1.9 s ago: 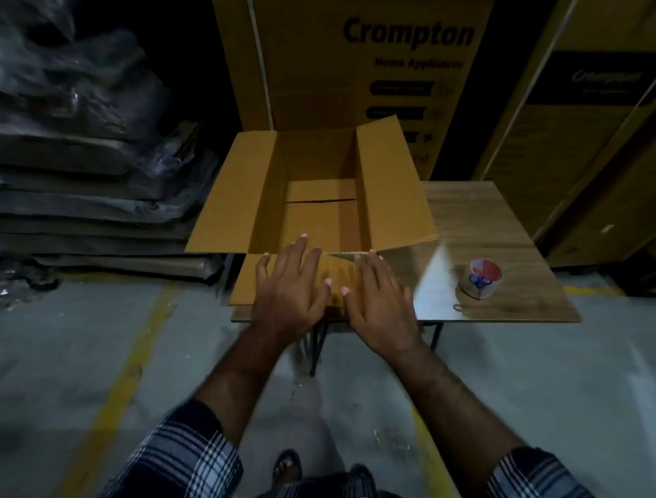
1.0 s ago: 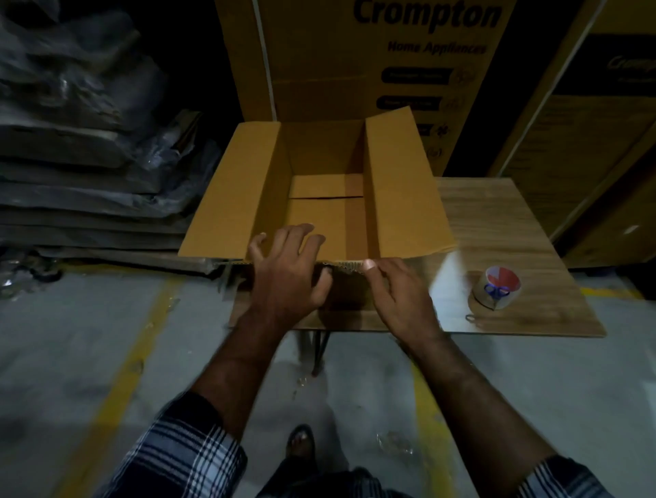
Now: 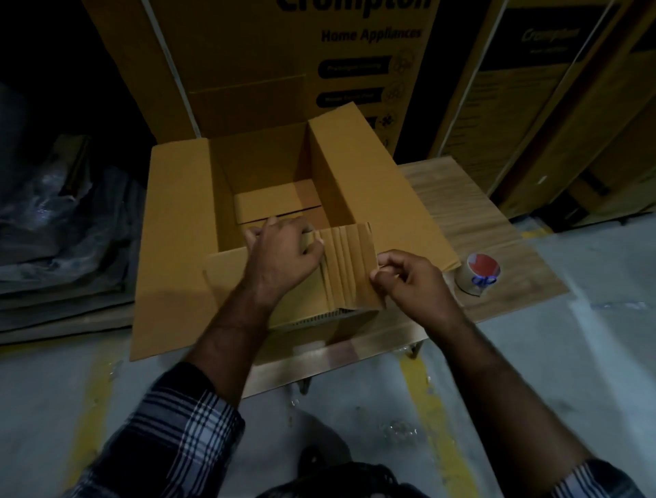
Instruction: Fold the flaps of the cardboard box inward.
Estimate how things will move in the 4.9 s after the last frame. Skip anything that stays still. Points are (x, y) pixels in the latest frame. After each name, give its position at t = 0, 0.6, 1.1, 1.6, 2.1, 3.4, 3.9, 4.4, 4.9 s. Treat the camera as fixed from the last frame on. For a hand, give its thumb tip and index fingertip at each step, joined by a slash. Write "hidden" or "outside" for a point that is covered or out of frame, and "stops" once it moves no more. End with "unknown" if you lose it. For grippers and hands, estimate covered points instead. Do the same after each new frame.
open cardboard box: (282, 221) (287, 226) (300, 223) (302, 222) (301, 219) (291, 223) (290, 229) (293, 225) (287, 225)
left hand: (321, 235)/(313, 231) (340, 285)/(334, 276) (351, 240)/(341, 252) (348, 236)/(341, 251) (363, 270)/(322, 219) (346, 310)/(320, 241) (334, 358)/(337, 301) (357, 332)/(323, 251) (342, 319)/(319, 241)
right hand: (374, 271)/(370, 268) (324, 261)/(309, 260) (385, 268)/(376, 276) (365, 256)/(347, 264) (368, 288)/(363, 283) (364, 367)/(362, 305) (364, 346)/(363, 292) (370, 369)/(372, 304) (366, 349)/(362, 285)

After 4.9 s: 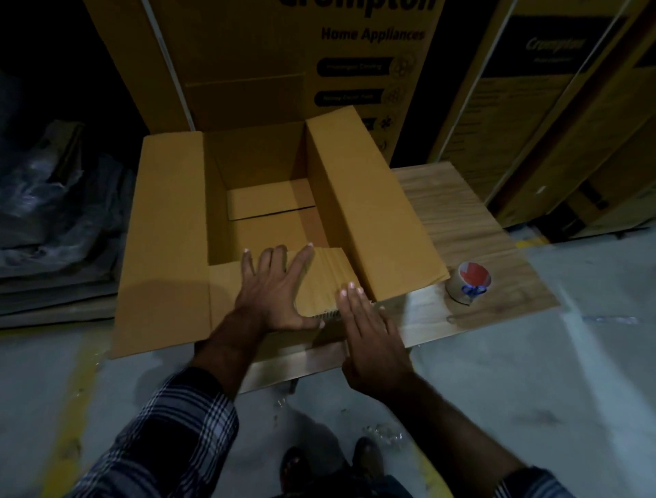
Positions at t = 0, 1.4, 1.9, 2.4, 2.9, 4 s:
left hand: (325, 324)/(307, 243) (324, 320)/(331, 265) (326, 316)/(332, 264) (324, 314)/(330, 260) (320, 318)/(316, 292) (480, 328)/(473, 316)
right hand: (348, 356)/(347, 290) (336, 361)/(338, 300) (354, 357)/(355, 295) (348, 364)/(348, 299) (328, 346)/(336, 291) (485, 324)/(487, 300)

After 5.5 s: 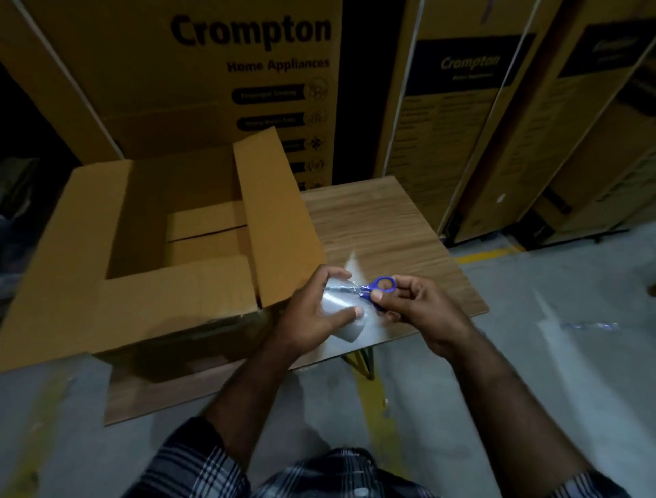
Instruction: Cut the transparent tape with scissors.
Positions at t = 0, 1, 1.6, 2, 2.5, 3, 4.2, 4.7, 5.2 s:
roll of transparent tape: (343, 310) (370, 347) (366, 357) (363, 343) (356, 376) (358, 396) (352, 392) (351, 390) (354, 400)
small blue-handled scissors: (369, 290) (410, 291) (397, 304) (397, 305) (397, 306) (397, 307) (393, 304) (395, 311) (384, 340)
left hand: (362, 311)/(349, 279) (389, 308)/(382, 311) (388, 326)/(381, 318) (385, 319)/(378, 309) (373, 343)/(356, 328) (353, 346)/(350, 364) (369, 354)/(350, 357) (366, 354)/(349, 359) (370, 357)/(353, 367)
right hand: (370, 296)/(368, 293) (425, 304)/(417, 290) (415, 321)/(402, 310) (376, 301)/(378, 303) (366, 306)/(369, 306) (346, 323)/(347, 324) (399, 304)/(397, 306) (401, 314)/(405, 310) (392, 351)/(388, 340)

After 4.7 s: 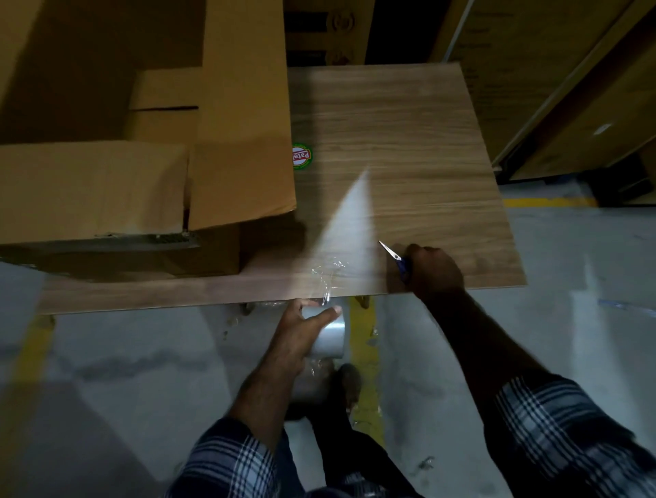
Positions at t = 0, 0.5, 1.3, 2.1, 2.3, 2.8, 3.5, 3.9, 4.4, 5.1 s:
roll of transparent tape: (324, 332) (325, 344) (314, 361) (315, 362) (314, 361) (314, 363) (301, 383) (231, 384) (186, 401) (292, 311)
small blue-handled scissors: (398, 260) (368, 298) (355, 333) (364, 336) (350, 333) (344, 326) (332, 338) (269, 369) (213, 406) (311, 296)
left hand: (342, 308)/(322, 307) (344, 313)/(325, 316) (330, 336)/(333, 335) (341, 330)/(331, 334) (335, 331)/(333, 336) (333, 334)/(333, 338) (305, 355)/(318, 355) (244, 355)/(257, 360) (188, 382)/(215, 375) (284, 270)/(292, 261)
right hand: (404, 265)/(412, 261) (373, 314)/(374, 299) (357, 337)/(349, 340) (366, 340)/(358, 343) (352, 337)/(345, 340) (355, 329)/(346, 334) (342, 348)/(334, 351) (278, 380)/(275, 361) (227, 414)/(217, 390) (335, 312)/(345, 279)

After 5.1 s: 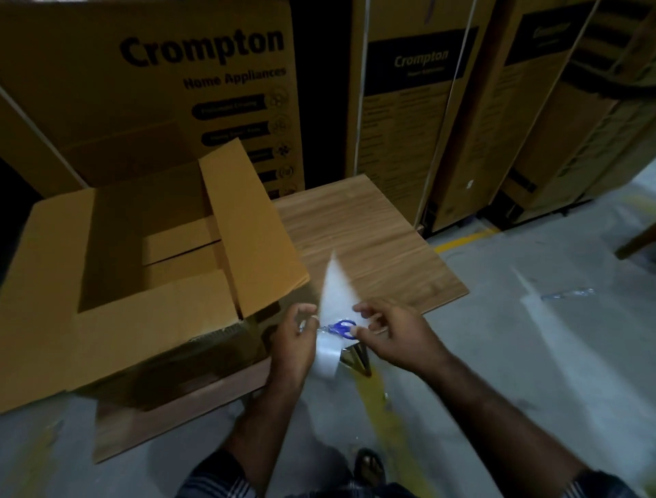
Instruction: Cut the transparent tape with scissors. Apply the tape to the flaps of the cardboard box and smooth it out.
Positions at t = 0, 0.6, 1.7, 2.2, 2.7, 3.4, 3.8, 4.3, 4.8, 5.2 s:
roll of transparent tape: (326, 352) (351, 278) (339, 281) stops
small blue-handled scissors: (338, 329) (336, 278) (325, 285) stops
cut strip of transparent tape: (335, 336) (340, 337) (352, 322) (331, 326) (209, 356) (124, 388) (181, 363) (199, 349) (199, 343) (198, 341)
left hand: (314, 322)/(318, 312) (322, 337)/(324, 337) (332, 343)/(331, 349) (314, 338)/(310, 330) (181, 380)/(165, 340) (94, 390)/(78, 377) (151, 376)/(145, 379) (170, 363)/(163, 365) (168, 358)/(163, 358) (164, 353)/(162, 353)
right hand: (357, 329)/(355, 309) (352, 286)/(347, 287) (374, 324)/(367, 320) (339, 339)/(330, 316) (253, 342)/(255, 340) (197, 360)/(187, 345) (230, 350)/(236, 347) (238, 334)/(250, 329) stops

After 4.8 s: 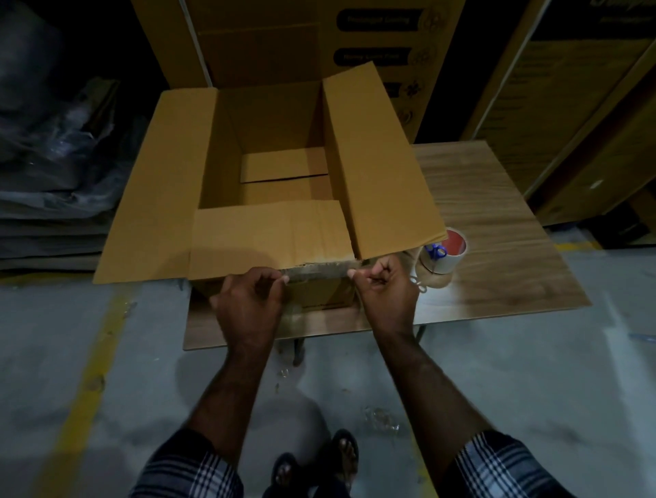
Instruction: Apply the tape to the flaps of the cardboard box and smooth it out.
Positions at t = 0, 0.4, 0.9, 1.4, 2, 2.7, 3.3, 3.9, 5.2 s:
left hand: (285, 278)/(281, 277) (288, 273)/(283, 272) (288, 271)/(264, 264) (285, 271)/(274, 265) (299, 275)/(290, 206) (300, 272)/(292, 205) (298, 271)/(291, 206) (298, 273)/(291, 208) (298, 325)/(300, 265)
right hand: (353, 271)/(373, 277) (353, 271)/(371, 279) (351, 267)/(369, 270) (353, 267)/(363, 267) (351, 272)/(343, 274) (339, 256)/(328, 270) (280, 298)/(288, 268) (285, 292)/(294, 234) (344, 308)/(333, 259)

